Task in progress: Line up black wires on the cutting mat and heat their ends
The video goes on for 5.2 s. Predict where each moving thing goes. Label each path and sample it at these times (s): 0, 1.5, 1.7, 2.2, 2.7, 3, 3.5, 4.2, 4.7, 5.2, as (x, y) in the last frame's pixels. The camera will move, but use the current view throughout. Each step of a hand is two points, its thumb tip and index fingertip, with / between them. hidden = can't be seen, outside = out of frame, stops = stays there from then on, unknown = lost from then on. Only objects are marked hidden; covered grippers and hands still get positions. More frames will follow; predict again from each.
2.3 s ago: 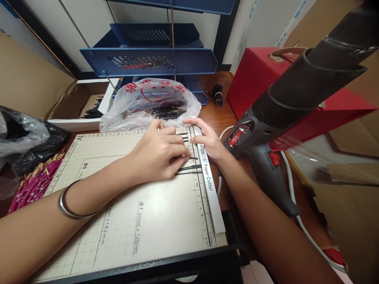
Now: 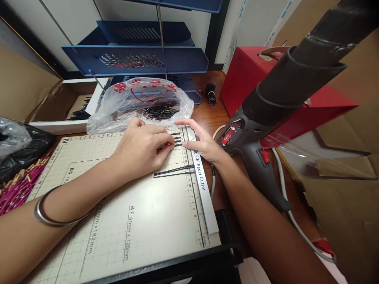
thin black wire: (174, 169) (174, 169) (174, 169) (174, 169) (174, 169) (174, 169) (176, 169) (172, 161) (167, 153) (169, 152)
left hand: (172, 143)/(170, 149) (173, 144)/(168, 148) (172, 144)/(167, 149) (171, 143)/(168, 148) (172, 144)/(169, 149) (175, 145)/(168, 148) (183, 162)/(181, 166) (182, 156)/(172, 163) (175, 149)/(167, 155) (174, 148)/(169, 153)

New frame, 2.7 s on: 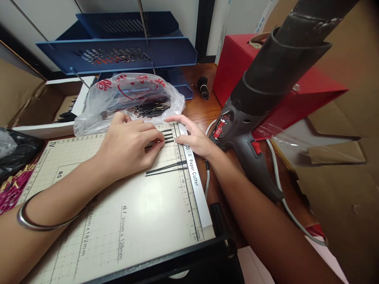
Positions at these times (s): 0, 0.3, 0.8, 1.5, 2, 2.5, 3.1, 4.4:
thin black wire: (166, 166) (166, 166) (168, 166) (163, 158) (159, 151) stops
left hand: (163, 141)/(160, 146) (165, 142)/(159, 145) (174, 158)/(174, 163) (173, 152)/(165, 160) (167, 146)/(159, 153) (165, 145)/(161, 151) (169, 145)/(162, 150) (165, 146)/(162, 151)
right hand: (177, 142)/(165, 123) (177, 141)/(166, 123) (177, 140)/(167, 122) (176, 141)/(167, 122) (178, 141)/(167, 122) (178, 144)/(173, 119) (178, 142)/(174, 118) (177, 146)/(171, 118)

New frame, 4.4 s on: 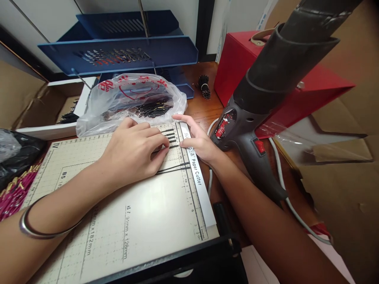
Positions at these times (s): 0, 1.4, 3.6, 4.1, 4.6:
right hand: (180, 146)/(173, 119) (173, 148)/(169, 120) stops

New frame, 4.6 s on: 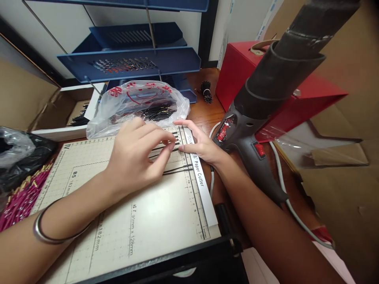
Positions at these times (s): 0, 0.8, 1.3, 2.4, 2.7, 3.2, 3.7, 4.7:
thin black wire: (174, 170) (174, 170) (174, 170) (174, 170) (174, 170) (174, 170) (174, 170) (168, 159)
right hand: (175, 150)/(172, 124) (176, 151)/(172, 124) (177, 151)/(173, 124) (182, 149)/(174, 125) stops

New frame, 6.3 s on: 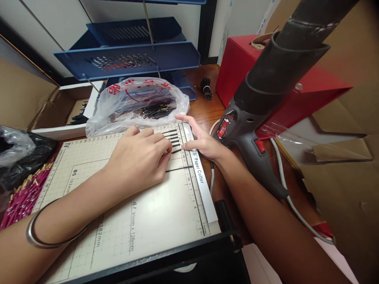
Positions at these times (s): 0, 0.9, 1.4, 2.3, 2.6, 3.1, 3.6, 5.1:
thin black wire: (174, 170) (174, 170) (174, 170) (174, 170) (174, 170) (174, 170) (174, 169) (167, 157)
left hand: (167, 150)/(164, 155) (167, 147)/(164, 154) (167, 147)/(164, 154) (168, 146)/(163, 154) (168, 146)/(164, 153) (168, 147)/(164, 153) (183, 163)/(176, 164) (171, 152)/(169, 157)

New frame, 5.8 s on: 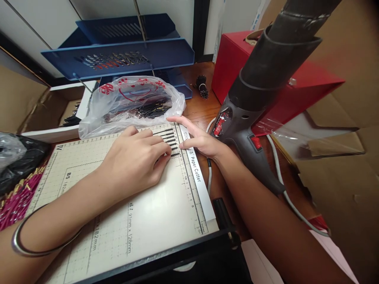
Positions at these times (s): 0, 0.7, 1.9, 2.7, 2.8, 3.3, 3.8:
left hand: (166, 152)/(165, 158) (165, 151)/(165, 155) (165, 148)/(165, 152) (165, 148)/(165, 152) (165, 144)/(163, 149) (150, 117)/(148, 122) (157, 121)/(156, 123)
right hand: (179, 148)/(164, 122) (179, 148)/(164, 122) (178, 149)/(163, 122) (180, 147)/(163, 122) (180, 148)/(163, 122) (178, 133)/(172, 118) (174, 125)/(179, 114)

